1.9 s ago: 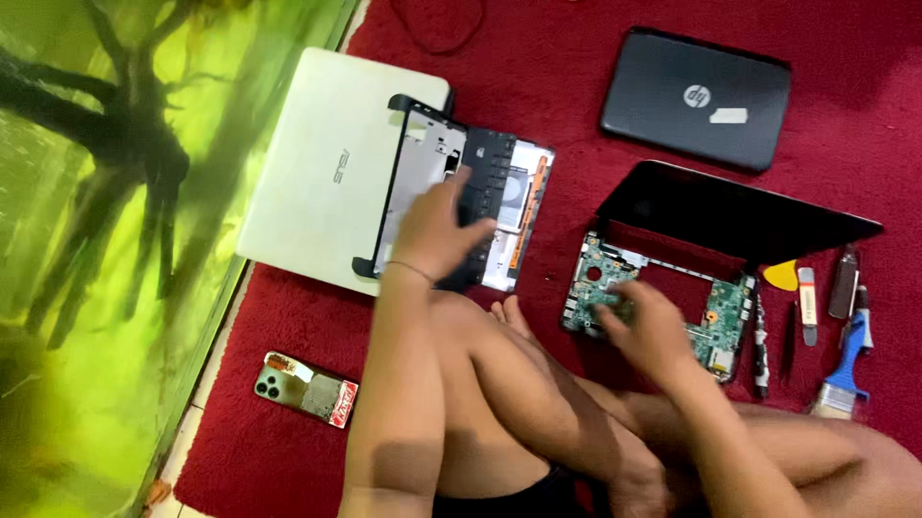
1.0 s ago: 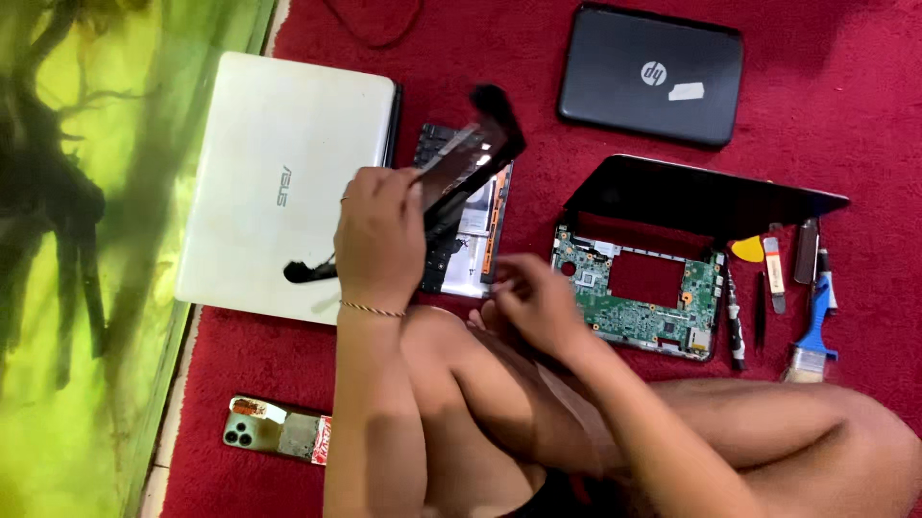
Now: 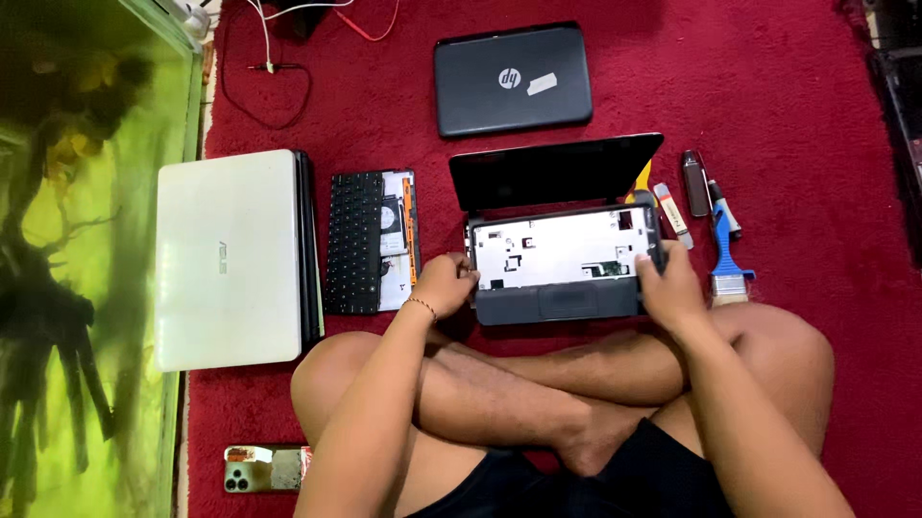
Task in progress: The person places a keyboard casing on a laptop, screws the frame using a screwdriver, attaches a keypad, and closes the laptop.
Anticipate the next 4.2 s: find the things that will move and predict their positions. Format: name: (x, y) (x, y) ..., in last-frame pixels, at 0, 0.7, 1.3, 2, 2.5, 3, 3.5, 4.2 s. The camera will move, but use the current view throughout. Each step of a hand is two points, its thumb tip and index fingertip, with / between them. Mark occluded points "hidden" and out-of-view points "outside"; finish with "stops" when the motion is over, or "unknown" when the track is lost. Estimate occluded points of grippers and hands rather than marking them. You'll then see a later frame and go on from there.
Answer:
black and silver keyboard casing: (562, 263) (548, 268) stops
left hand: (477, 277)/(474, 271) (470, 280)/(460, 256) (475, 272)/(461, 239) (472, 277)/(458, 237) (470, 281)/(460, 241) (504, 299)/(489, 230) (509, 315)/(509, 244) (504, 316)/(515, 247)
right hand: (642, 255)/(655, 250) (616, 275)/(637, 248) (614, 266)/(626, 228) (598, 253)/(621, 212) (613, 229)/(620, 213) (553, 291)/(562, 220) (540, 309)/(546, 229) (577, 310)/(575, 222)

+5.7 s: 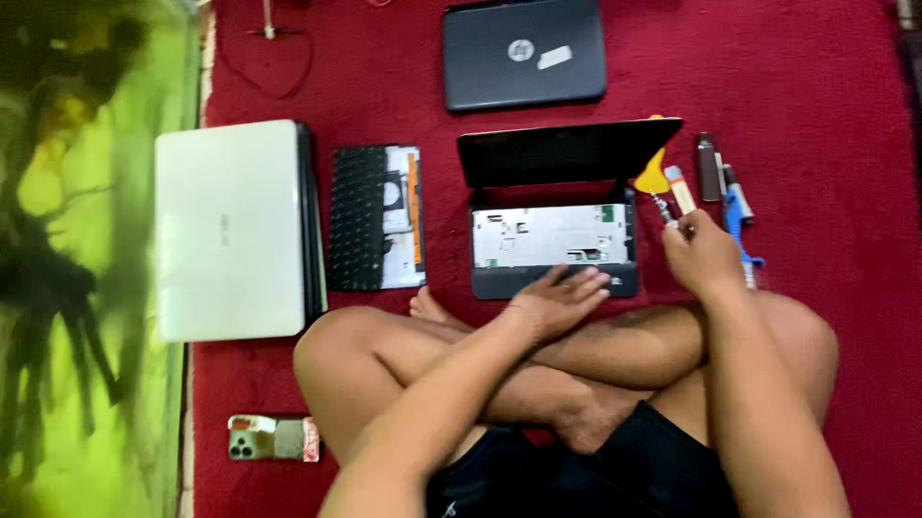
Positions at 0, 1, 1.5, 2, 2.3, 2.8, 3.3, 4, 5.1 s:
black and silver screwdriver: (668, 219) (585, 228) (576, 230) (572, 238) (574, 238) (557, 231) (554, 228) (493, 193) (459, 198)
left hand: (571, 312)/(599, 295) (437, 257)/(435, 256) (449, 256)/(441, 252) (447, 258)/(436, 257) (459, 249)/(460, 251) (483, 241)/(492, 235) (485, 242)/(492, 236) (466, 237)/(469, 217) (467, 223)/(465, 202)
right hand: (666, 234)/(674, 230) (593, 241)/(590, 219) (585, 241)/(579, 220) (596, 249)/(595, 234) (595, 245)/(596, 227) (577, 236)/(587, 224) (571, 234)/(582, 223) (505, 198)/(508, 188) (482, 201)/(477, 183)

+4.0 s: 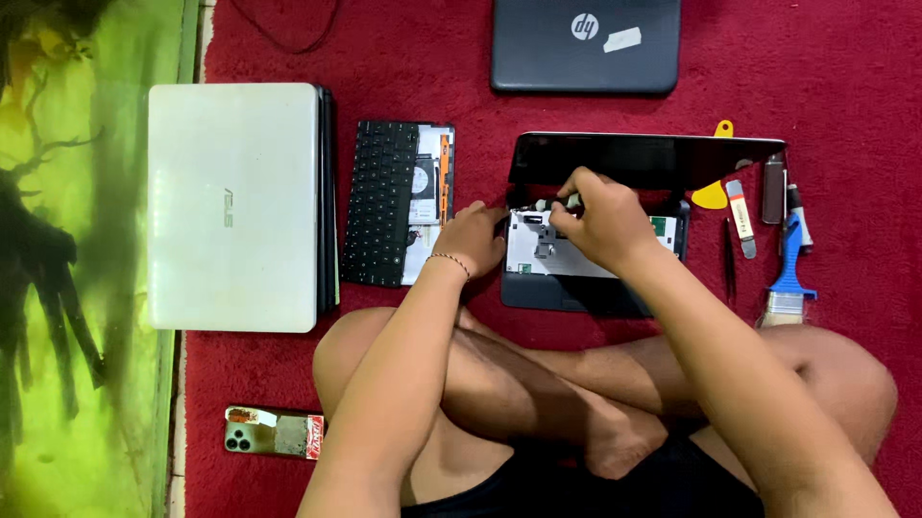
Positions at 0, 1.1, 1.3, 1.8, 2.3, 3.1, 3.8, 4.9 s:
black and silver screwdriver: (555, 206) (516, 209) (513, 210) hidden hidden hidden hidden (606, 265)
left hand: (502, 240)/(506, 216) (509, 227)/(507, 202) (513, 224)/(507, 197) (482, 223)/(479, 223) (459, 242)/(458, 241) (467, 250)/(466, 249) (501, 251)/(488, 253) (530, 261)/(529, 243)
right hand: (558, 206)/(564, 195) (533, 209)/(529, 186) (526, 214)/(526, 183) (512, 201)/(525, 184) (525, 194)/(530, 179) (520, 197)/(530, 188) (528, 204)/(529, 187) (614, 268)/(634, 260)

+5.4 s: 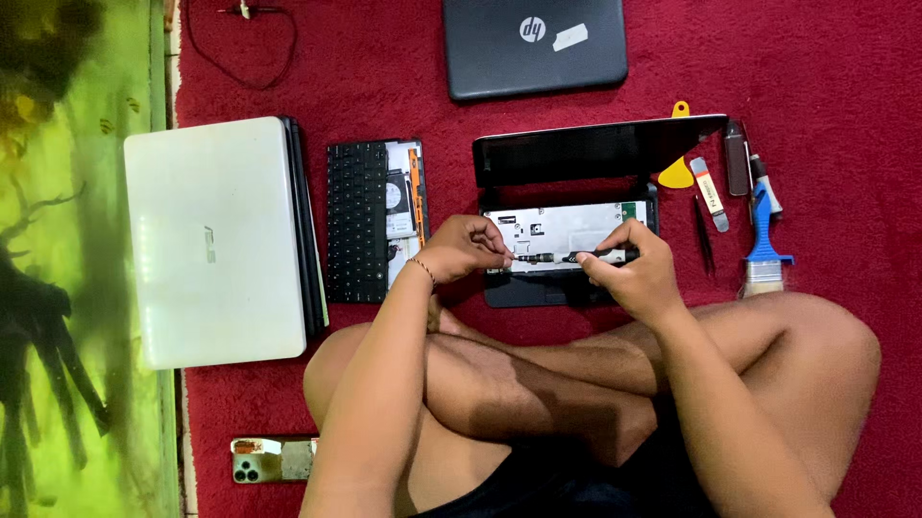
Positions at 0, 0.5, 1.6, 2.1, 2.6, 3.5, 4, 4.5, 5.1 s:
black and silver screwdriver: (576, 258) (563, 225) (525, 225) (516, 225) hidden hidden hidden (520, 223) (517, 226)
left hand: (510, 267)/(508, 249) (500, 260)/(506, 235) (503, 255)/(510, 231) (517, 241)/(513, 212) (435, 260)/(434, 255) (448, 254)/(449, 253) (468, 265)/(455, 263) (482, 251)/(475, 260) (496, 251)/(490, 255)
right hand: (588, 256)/(606, 248) (569, 227)/(586, 215) (532, 233)/(538, 210) (522, 224)/(530, 197) (525, 222)/(529, 196) (522, 216)/(533, 198) (521, 219)/(535, 195) (521, 216)/(534, 195) (527, 223)/(528, 196)

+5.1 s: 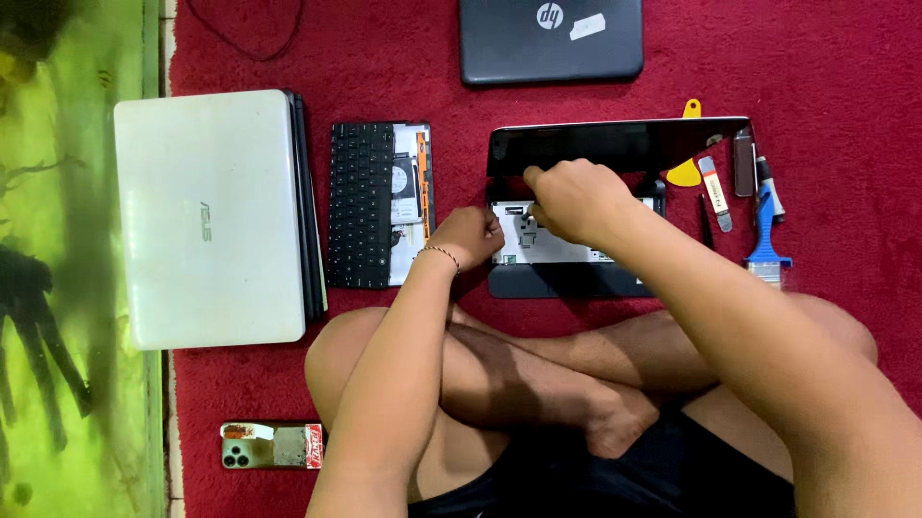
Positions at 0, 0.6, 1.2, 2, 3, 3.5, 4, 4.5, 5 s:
black and silver screwdriver: (529, 213) (602, 225) (596, 231) (597, 231) (583, 195) (575, 195) (563, 197) hidden hidden
left hand: (502, 238)/(495, 243) (519, 229)/(525, 222) (524, 229)/(531, 221) (522, 231)/(530, 223) (509, 260)/(512, 220) (508, 261)/(512, 221) (511, 249)/(514, 214) (538, 236)/(535, 199) (559, 192)/(561, 178)
right hand: (539, 211)/(541, 183) (618, 224)/(639, 212) (611, 235)/(627, 222) (609, 232)/(626, 217) (588, 199)/(601, 187) (572, 202)/(585, 184) (568, 189)/(587, 173) (559, 191)/(576, 174) (564, 196)/(575, 171)

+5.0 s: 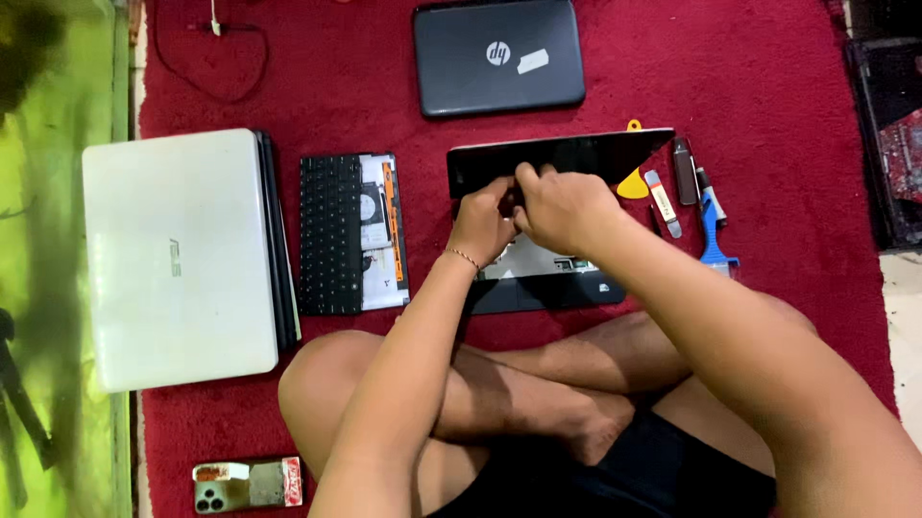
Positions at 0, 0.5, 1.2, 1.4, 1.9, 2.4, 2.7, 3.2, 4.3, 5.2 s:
black and silver screwdriver: hidden hidden hidden (513, 210) (523, 206) (532, 216) (556, 218) (577, 253) (582, 250) (567, 237)
left hand: (522, 205)/(522, 192) (537, 217)/(532, 168) (533, 217)/(536, 180) (530, 215)/(535, 185) (507, 213)/(516, 182) (413, 258)/(421, 256) (430, 264)/(426, 261) (434, 259)/(425, 258) (502, 249)/(505, 240) (471, 248)/(477, 239)
right hand: (526, 207)/(534, 184) (539, 199)/(545, 184) (532, 207)/(540, 189) (528, 200)/(544, 191) (537, 203)/(545, 188) (536, 211)/(543, 196) (561, 233)/(576, 219) (582, 261)/(597, 251) (592, 254)/(601, 239) (573, 240)/(583, 227)

